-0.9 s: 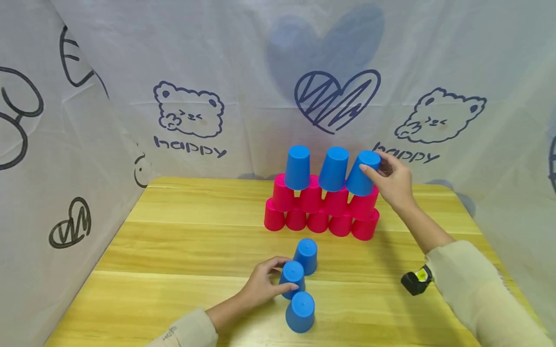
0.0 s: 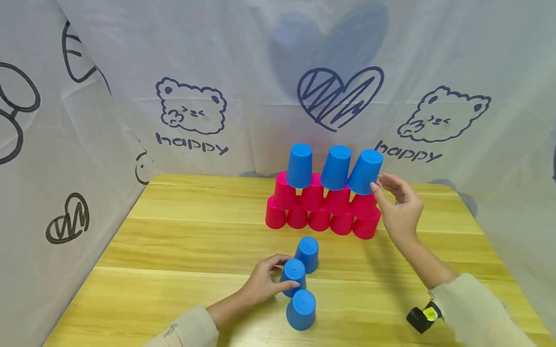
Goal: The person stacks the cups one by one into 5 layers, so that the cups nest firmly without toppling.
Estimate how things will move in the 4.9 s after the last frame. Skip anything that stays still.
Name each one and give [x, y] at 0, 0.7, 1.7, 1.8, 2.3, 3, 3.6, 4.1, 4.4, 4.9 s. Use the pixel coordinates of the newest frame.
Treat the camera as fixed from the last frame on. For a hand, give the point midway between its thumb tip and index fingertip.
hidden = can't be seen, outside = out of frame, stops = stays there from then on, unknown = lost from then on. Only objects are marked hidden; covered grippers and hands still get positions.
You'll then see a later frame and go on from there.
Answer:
blue plastic cup: [294, 278] [291, 276] [283, 254] [282, 251] [281, 236] [298, 214] [298, 201] [300, 186] [298, 170] [302, 150]
blue plastic cup: [307, 254] [307, 254] [307, 254] [308, 255] [307, 255] [317, 257] [327, 251] [340, 221] [350, 200] [357, 172]
left hand: [295, 265] [293, 264] [281, 240] [282, 238] [280, 225] [294, 204] [295, 191] [296, 175] [297, 160] [298, 140]
right hand: [371, 179] [343, 213] [313, 241] [311, 242] [306, 244] [315, 245] [325, 235] [339, 208] [350, 188] [358, 159]

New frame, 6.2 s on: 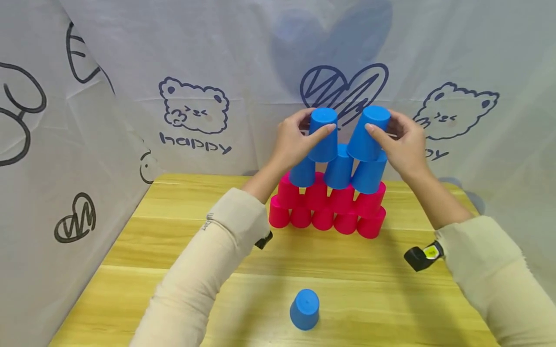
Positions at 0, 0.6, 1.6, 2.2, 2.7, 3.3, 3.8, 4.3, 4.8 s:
blue plastic cup: [305, 309] [305, 309] [305, 309] [305, 309] [305, 309] [305, 309] [305, 309] [306, 306] [312, 294]
right hand: [367, 120] [365, 119] [377, 122] [382, 146] [348, 217] [313, 278] [304, 293] [303, 293] [309, 280]

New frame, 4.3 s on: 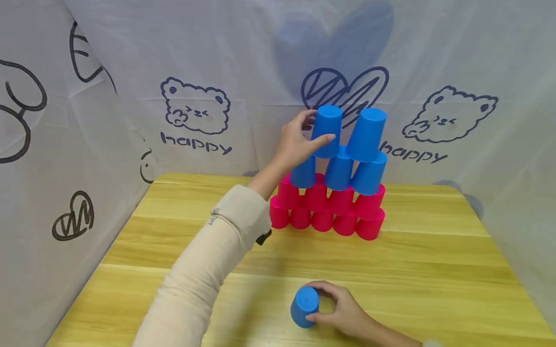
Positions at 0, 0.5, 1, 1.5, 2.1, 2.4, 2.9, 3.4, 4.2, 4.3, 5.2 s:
blue plastic cup: [305, 307] [311, 295] [318, 273] [323, 265] [338, 241] [342, 234] [348, 217] [354, 197] [384, 123] [385, 115] [366, 85]
right hand: [302, 293] [308, 281] [318, 261] [323, 252] [337, 231] [342, 223] [347, 205] [357, 184] [383, 112] [386, 103] [366, 69]

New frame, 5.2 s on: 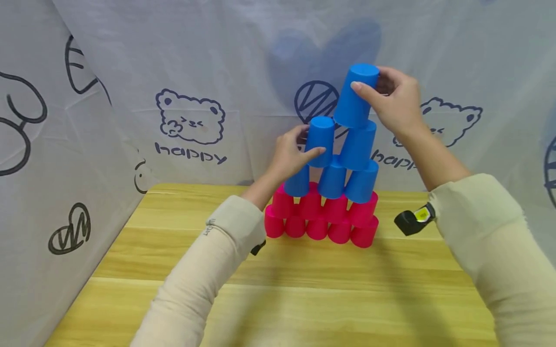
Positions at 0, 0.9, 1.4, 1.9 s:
right hand: [356, 81] [347, 82] [355, 82] [370, 103]

